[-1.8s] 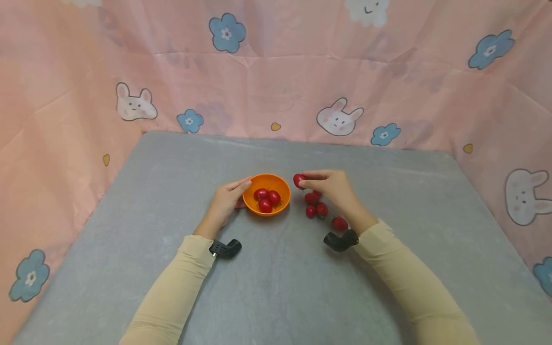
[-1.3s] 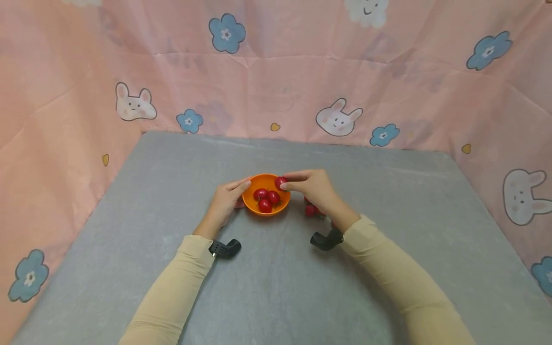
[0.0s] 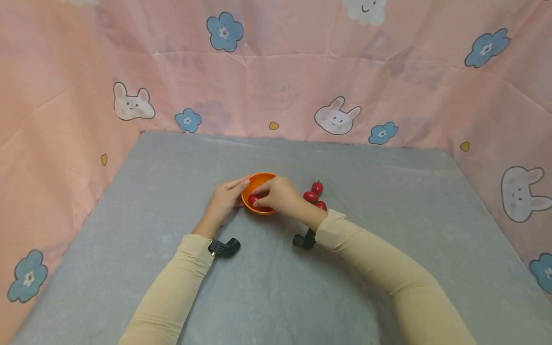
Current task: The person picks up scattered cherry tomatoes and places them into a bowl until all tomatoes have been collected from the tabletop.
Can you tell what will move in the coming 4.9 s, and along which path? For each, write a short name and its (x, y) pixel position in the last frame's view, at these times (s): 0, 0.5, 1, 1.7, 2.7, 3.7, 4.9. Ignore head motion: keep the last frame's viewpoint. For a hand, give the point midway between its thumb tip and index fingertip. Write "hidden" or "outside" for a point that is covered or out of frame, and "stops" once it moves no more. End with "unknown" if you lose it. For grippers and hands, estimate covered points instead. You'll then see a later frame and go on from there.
red cherry tomato: (317, 188) (317, 188) (317, 188) (317, 188) (317, 188) (316, 188) (294, 177)
right hand: (260, 198) (272, 189) (302, 176) (326, 173) (327, 179) (323, 184) (302, 172)

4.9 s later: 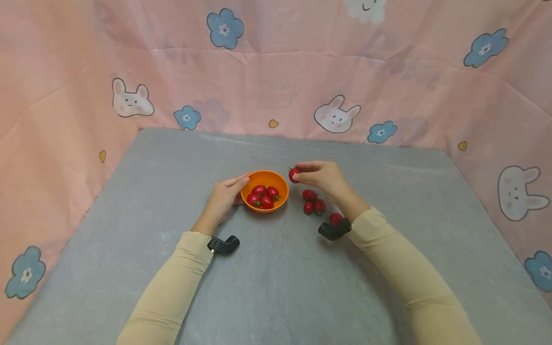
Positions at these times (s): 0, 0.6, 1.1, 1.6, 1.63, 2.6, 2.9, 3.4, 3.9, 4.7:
red cherry tomato: (294, 175) (280, 176) (271, 180) stops
right hand: (302, 170) (287, 172) (277, 178) (273, 181) (273, 181) (324, 188) (341, 195) (351, 204) (346, 212) (341, 206)

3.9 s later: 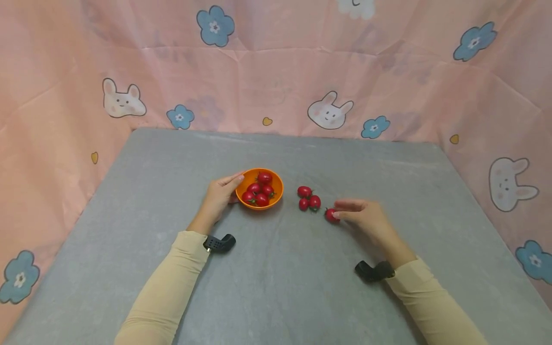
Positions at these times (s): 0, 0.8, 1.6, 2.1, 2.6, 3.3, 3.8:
red cherry tomato: (331, 216) (329, 204) (293, 186) (277, 180) (267, 177) (254, 182) (254, 187)
right hand: (340, 207) (335, 202) (300, 182) (282, 177) (273, 175) (261, 180) (260, 184)

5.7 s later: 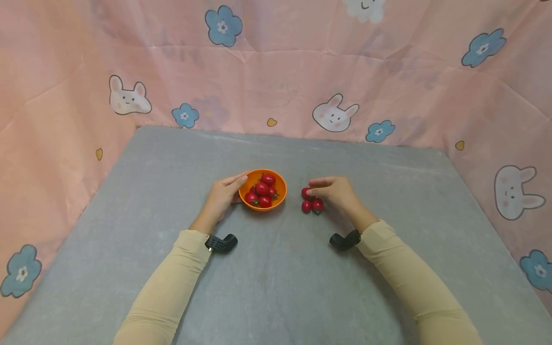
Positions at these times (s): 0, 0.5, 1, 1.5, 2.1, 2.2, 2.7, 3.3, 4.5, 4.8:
red cherry tomato: (306, 193) (306, 193) (304, 183) (290, 177) (269, 174) (267, 174) (259, 175) (253, 177) stops
right hand: (315, 187) (314, 190) (313, 182) (298, 175) (278, 171) (276, 172) (267, 175) (264, 173) (324, 192) (326, 196)

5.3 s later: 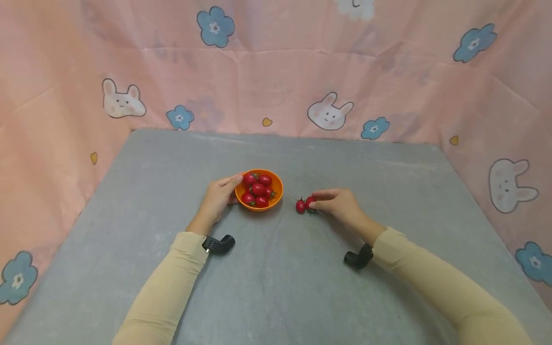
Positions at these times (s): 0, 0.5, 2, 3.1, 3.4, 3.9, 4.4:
red cherry tomato: (311, 202) (311, 199) (276, 176) (272, 186) stops
right hand: (318, 199) (317, 195) (283, 174) (291, 173) (303, 185) (307, 199) (307, 199)

